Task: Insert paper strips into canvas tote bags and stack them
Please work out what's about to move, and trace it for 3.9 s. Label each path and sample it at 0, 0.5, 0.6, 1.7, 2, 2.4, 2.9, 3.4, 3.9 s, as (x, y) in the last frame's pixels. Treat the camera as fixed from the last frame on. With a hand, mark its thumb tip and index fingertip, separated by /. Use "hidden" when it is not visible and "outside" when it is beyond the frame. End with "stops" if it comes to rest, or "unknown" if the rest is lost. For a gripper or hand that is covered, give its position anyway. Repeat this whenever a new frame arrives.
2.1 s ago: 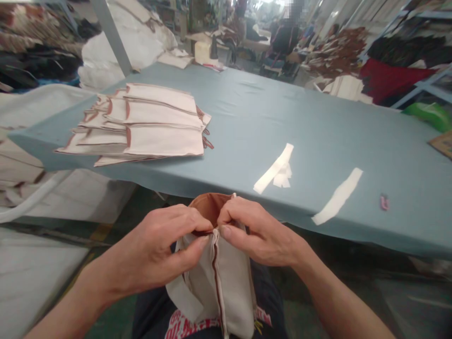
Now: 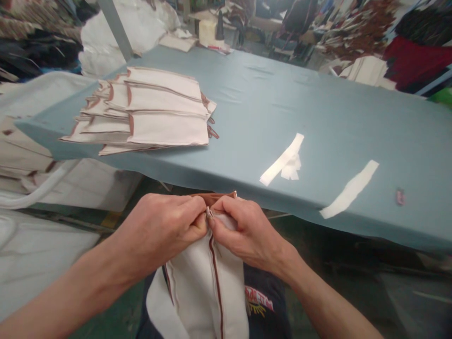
cream canvas tote bag with brown lining: (202, 275) (204, 271) (204, 269) (209, 268) (216, 262) (212, 260) (208, 268) (205, 272) (207, 279)
left hand: (194, 212)/(194, 227) (207, 225)/(196, 234) (204, 223)/(195, 236) (195, 214)/(189, 230) (200, 209)/(200, 224) (201, 211)/(199, 232) (203, 221)/(187, 248) (208, 235)/(198, 251) (193, 235)/(193, 253)
right hand: (211, 219)/(216, 229) (209, 238)/(220, 236) (209, 237)/(219, 236) (211, 225)/(216, 232) (210, 221)/(213, 229) (216, 219)/(218, 231) (209, 232)/(229, 239) (208, 233)/(223, 241) (214, 241)/(217, 243)

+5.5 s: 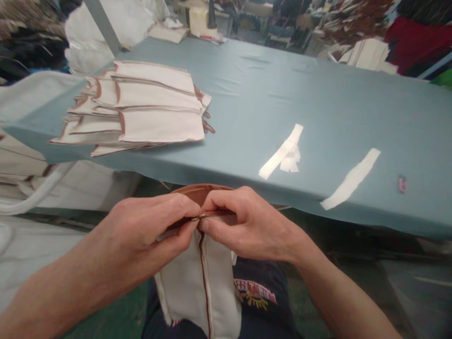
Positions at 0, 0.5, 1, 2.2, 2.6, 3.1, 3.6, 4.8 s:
cream canvas tote bag with brown lining: (201, 268) (200, 262) (206, 265) (203, 274) (198, 267) (191, 276) (205, 283) (238, 272)
left hand: (190, 220)/(194, 233) (183, 231)/(207, 229) unknown
right hand: (205, 223)/(214, 230) (202, 227)/(209, 237) (209, 233)/(214, 236) (205, 256)/(217, 265) (207, 249)/(217, 254) (191, 255)/(210, 260) (213, 259)/(224, 237) (223, 224)/(235, 230)

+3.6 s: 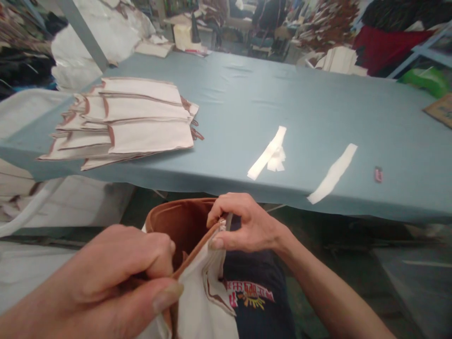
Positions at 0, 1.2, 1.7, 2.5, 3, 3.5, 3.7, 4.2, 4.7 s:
cream canvas tote bag with brown lining: (194, 278) (225, 265) (217, 255) (216, 266) (216, 267) (199, 257) (180, 237) (177, 231) (193, 237)
left hand: (176, 258)/(142, 296) (200, 223)/(200, 247) (202, 218)/(194, 240) (195, 223)/(188, 251) (200, 232)/(186, 251) (183, 222)/(163, 255) (175, 219)/(172, 246) (181, 218)/(185, 236) (185, 225)/(187, 245)
right hand: (201, 255)/(214, 236) (210, 223)/(222, 228) (211, 223)/(214, 225) (199, 230)/(214, 235) (191, 235)/(214, 240) (178, 217)/(192, 221) (172, 216)/(189, 205) (193, 235)/(194, 225) (196, 237)/(205, 236)

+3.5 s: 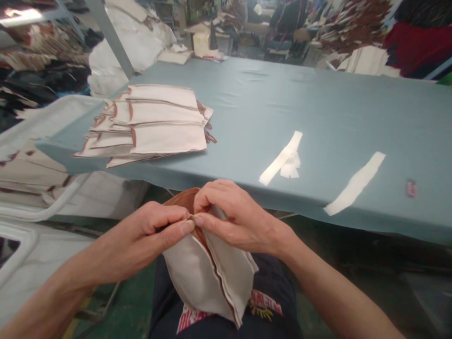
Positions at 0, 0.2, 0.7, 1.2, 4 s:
cream canvas tote bag with brown lining: (208, 259) (190, 238) (188, 231) (203, 239) (241, 200)
left hand: (194, 223)/(174, 254) (187, 220)/(182, 246) (193, 219)/(195, 237) (196, 226)/(196, 246) (237, 188)/(238, 197)
right hand: (190, 218)/(203, 223) (184, 217)/(200, 207) (203, 237)/(204, 227) (205, 239)/(214, 238) (272, 180)/(275, 177)

